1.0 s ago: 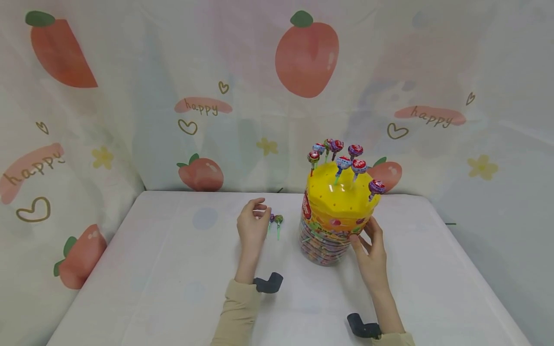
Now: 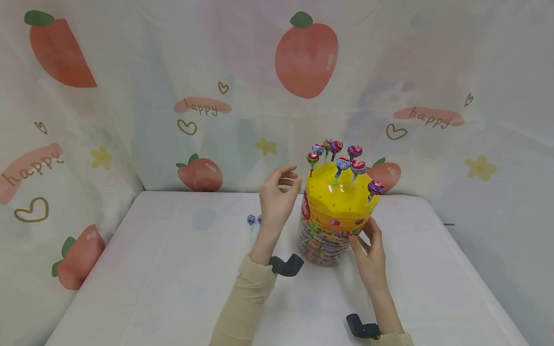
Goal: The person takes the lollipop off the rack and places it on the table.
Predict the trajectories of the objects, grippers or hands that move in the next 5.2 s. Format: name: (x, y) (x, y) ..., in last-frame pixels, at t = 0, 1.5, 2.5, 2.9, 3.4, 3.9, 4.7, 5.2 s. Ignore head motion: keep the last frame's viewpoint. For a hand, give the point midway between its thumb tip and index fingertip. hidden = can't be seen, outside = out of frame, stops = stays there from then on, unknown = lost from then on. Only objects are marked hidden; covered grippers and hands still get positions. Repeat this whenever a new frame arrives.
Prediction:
green lollipop with red stick: (313, 160) (313, 154) (284, 175) (270, 189) (252, 200) (245, 208) (244, 214) (243, 218)
left hand: (308, 173) (321, 161) (296, 182) (281, 195) (264, 206) (255, 215) (251, 219) (250, 222)

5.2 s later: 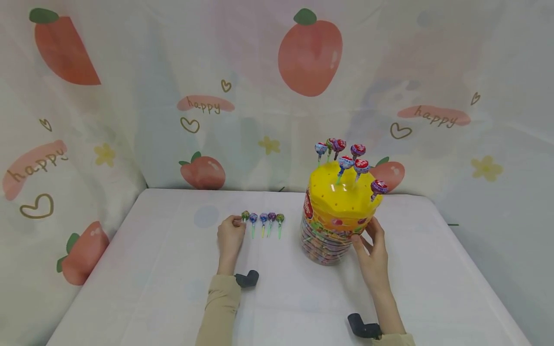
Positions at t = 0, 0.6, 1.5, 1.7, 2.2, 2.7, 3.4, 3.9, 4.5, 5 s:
blue lollipop: (345, 164) (345, 164) (345, 164) (345, 164) (345, 164) (345, 164) (345, 165) (346, 164) (339, 166) (306, 177)
left hand: (252, 221) (252, 222) (275, 203) (284, 197) (309, 183) (331, 171) (350, 169) (351, 168) (344, 171) (313, 182)

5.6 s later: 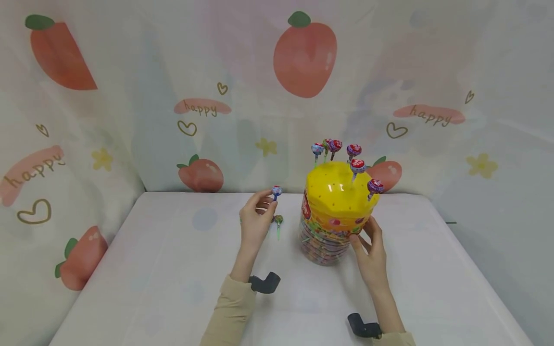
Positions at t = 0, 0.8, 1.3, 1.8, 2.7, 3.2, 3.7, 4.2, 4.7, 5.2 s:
blue lollipop: (276, 192) (250, 207) (240, 212) (236, 215) (234, 219) stops
left hand: (285, 197) (259, 212) (249, 216) (245, 219) (243, 222) (241, 223) (246, 213) (264, 204) (287, 198) (318, 186)

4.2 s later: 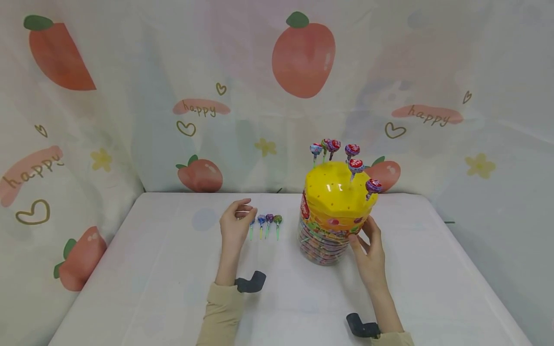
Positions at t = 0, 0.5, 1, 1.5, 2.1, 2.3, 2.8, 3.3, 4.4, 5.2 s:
blue and pink lollipop: (356, 167) (356, 167) (356, 167) (356, 167) (355, 167) (356, 167) (357, 166) (353, 163) (295, 216) (278, 236)
left hand: (263, 204) (286, 198) (317, 186) (346, 174) (361, 172) (361, 172) (361, 170) (358, 169) (303, 221) (287, 240)

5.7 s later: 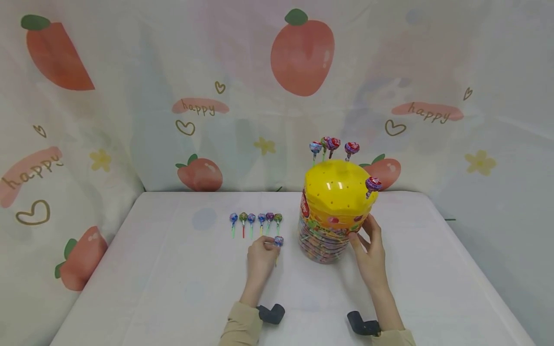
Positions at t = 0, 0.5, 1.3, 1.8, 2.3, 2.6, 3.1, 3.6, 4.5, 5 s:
purple lollipop: (373, 185) (373, 185) (373, 185) (373, 185) (373, 185) (373, 185) (373, 185) (373, 184) (372, 179) (359, 188)
left hand: (286, 245) (286, 246) (288, 235) (302, 221) (324, 202) (345, 192) (376, 186) (382, 186) (382, 180) (369, 190)

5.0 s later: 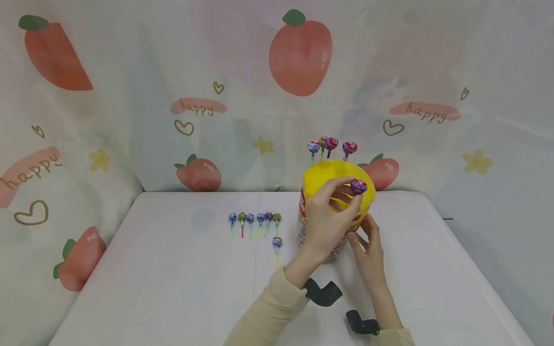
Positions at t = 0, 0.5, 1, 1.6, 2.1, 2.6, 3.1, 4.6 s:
purple lollipop: (357, 187) (324, 204) (296, 215) (274, 227) (268, 235) (265, 237) (267, 239) hidden
left hand: (367, 189) (336, 204) (307, 215) (284, 227) (278, 236) (276, 238) (277, 241) (289, 199)

